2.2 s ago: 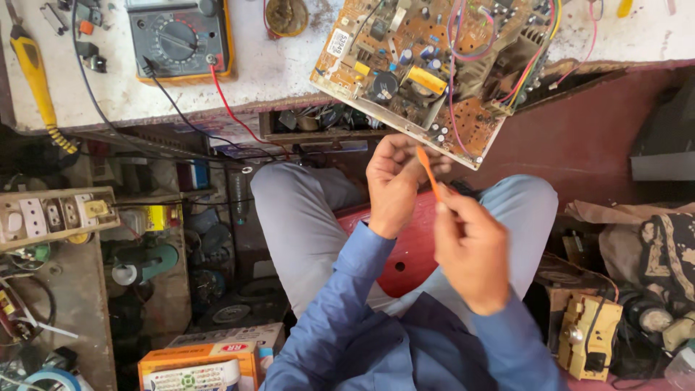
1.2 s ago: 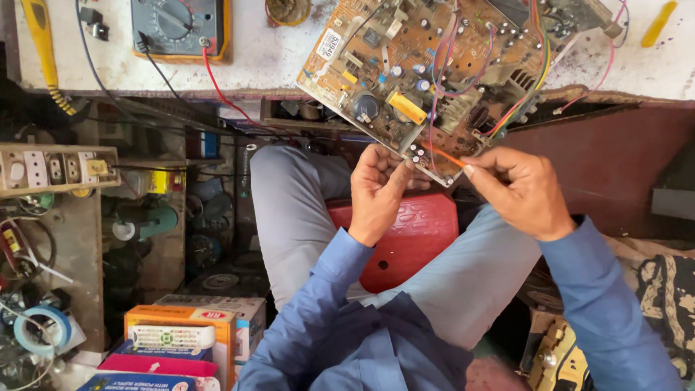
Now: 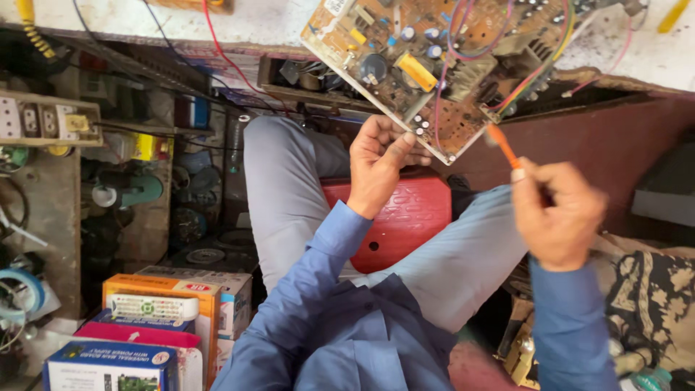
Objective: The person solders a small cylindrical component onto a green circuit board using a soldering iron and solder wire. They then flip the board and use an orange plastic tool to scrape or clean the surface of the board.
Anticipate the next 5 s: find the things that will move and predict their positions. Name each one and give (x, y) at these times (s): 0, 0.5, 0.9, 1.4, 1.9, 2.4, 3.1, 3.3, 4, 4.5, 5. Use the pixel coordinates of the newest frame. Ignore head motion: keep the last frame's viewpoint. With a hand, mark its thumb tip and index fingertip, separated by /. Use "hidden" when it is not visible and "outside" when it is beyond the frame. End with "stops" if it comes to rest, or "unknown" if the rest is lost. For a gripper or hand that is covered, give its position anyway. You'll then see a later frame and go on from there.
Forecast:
orange toothbrush: (513, 160) (487, 148) (496, 152) (486, 154) (457, 153) (463, 154) (496, 152) (487, 150) (483, 151) (533, 184) (489, 191)
right hand: (517, 168)/(520, 174) (493, 161)/(496, 156) (497, 158)/(502, 162) (480, 168)/(484, 186) (472, 162)/(480, 164) (472, 158)/(482, 166) (496, 164)/(500, 165) (485, 166)/(492, 160) (480, 160)/(482, 160) (531, 198)/(535, 197) (489, 203)/(495, 196)

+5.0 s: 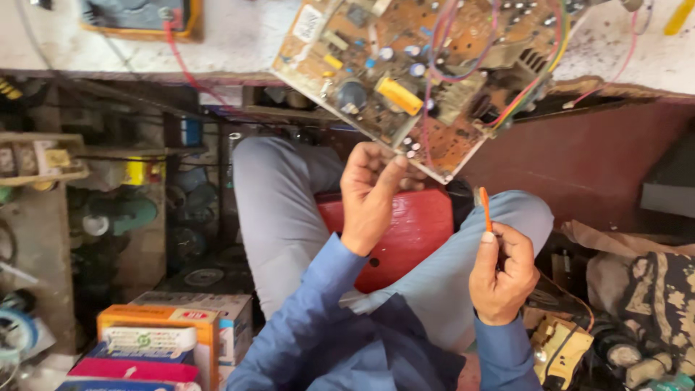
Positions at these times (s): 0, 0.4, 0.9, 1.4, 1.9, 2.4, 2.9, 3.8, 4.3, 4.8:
orange toothbrush: (488, 220) (434, 207) (485, 244) (483, 244) (488, 164) (488, 156) (484, 162) (452, 152) (506, 171) (498, 195)
brown circuit board with wires: (426, 63) (418, 79) (424, 92) (425, 90) (426, 83) (422, 75) (421, 73) (431, 71) (428, 78) (422, 61)
left hand: (399, 160)/(394, 158) (394, 163)/(396, 160) (397, 153)/(405, 160) (398, 152)/(405, 170) (394, 151)/(403, 165) (387, 153)/(396, 165) (386, 151)/(393, 163) (393, 152)/(401, 164) (394, 153)/(402, 165) (392, 149)/(397, 162)
right hand: (489, 233)/(494, 226) (436, 223)/(445, 217) (486, 256)/(476, 244) (473, 247)/(471, 240) (465, 162)/(464, 156) (449, 158)/(458, 155) (452, 160)/(459, 169) (460, 158)/(465, 164) (510, 177)/(516, 182) (504, 207)/(504, 207)

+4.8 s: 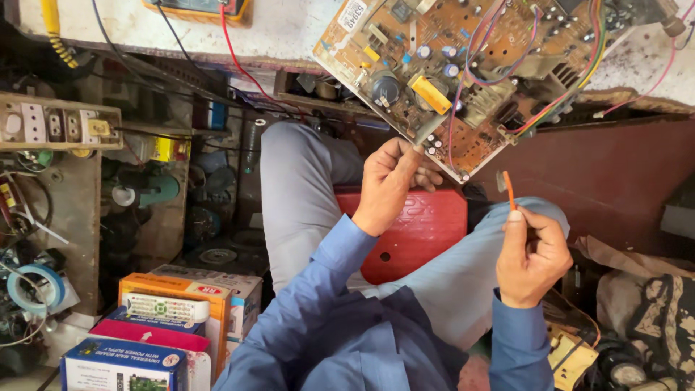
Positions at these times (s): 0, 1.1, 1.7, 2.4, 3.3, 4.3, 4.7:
orange toothbrush: (513, 203) (591, 212) (628, 74) (659, 124) outside outside outside
brown circuit board with wires: (456, 65) (452, 71) (452, 71) (497, 67) (664, 82) (665, 65) (640, 66)
left hand: (414, 149)/(417, 162) (376, 160)/(374, 154) (339, 118)/(328, 109) (425, 134)/(426, 117) (507, 173)/(502, 97) (514, 178)/(504, 100) (495, 175)/(487, 99)
right hand: (517, 214)/(517, 215) (579, 224)/(564, 218) (601, 83)/(604, 68) (596, 119)/(628, 85) (665, 151)/outside (678, 140)/outside (669, 138)/outside

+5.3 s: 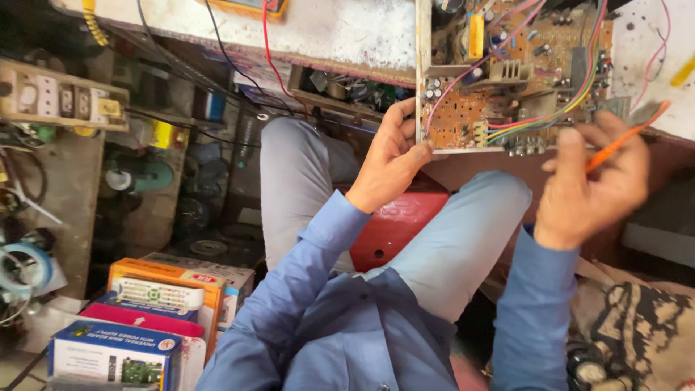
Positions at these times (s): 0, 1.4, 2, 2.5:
orange toothbrush: (616, 143) (471, 185) (444, 119) (456, 115)
left hand: (429, 144)/(424, 98) (417, 110)/(411, 102) (408, 121)/(410, 102) (423, 126)/(427, 115)
right hand: (570, 135)/(589, 123) (452, 172)/(460, 168) (435, 111)/(440, 110) (449, 113)/(453, 107)

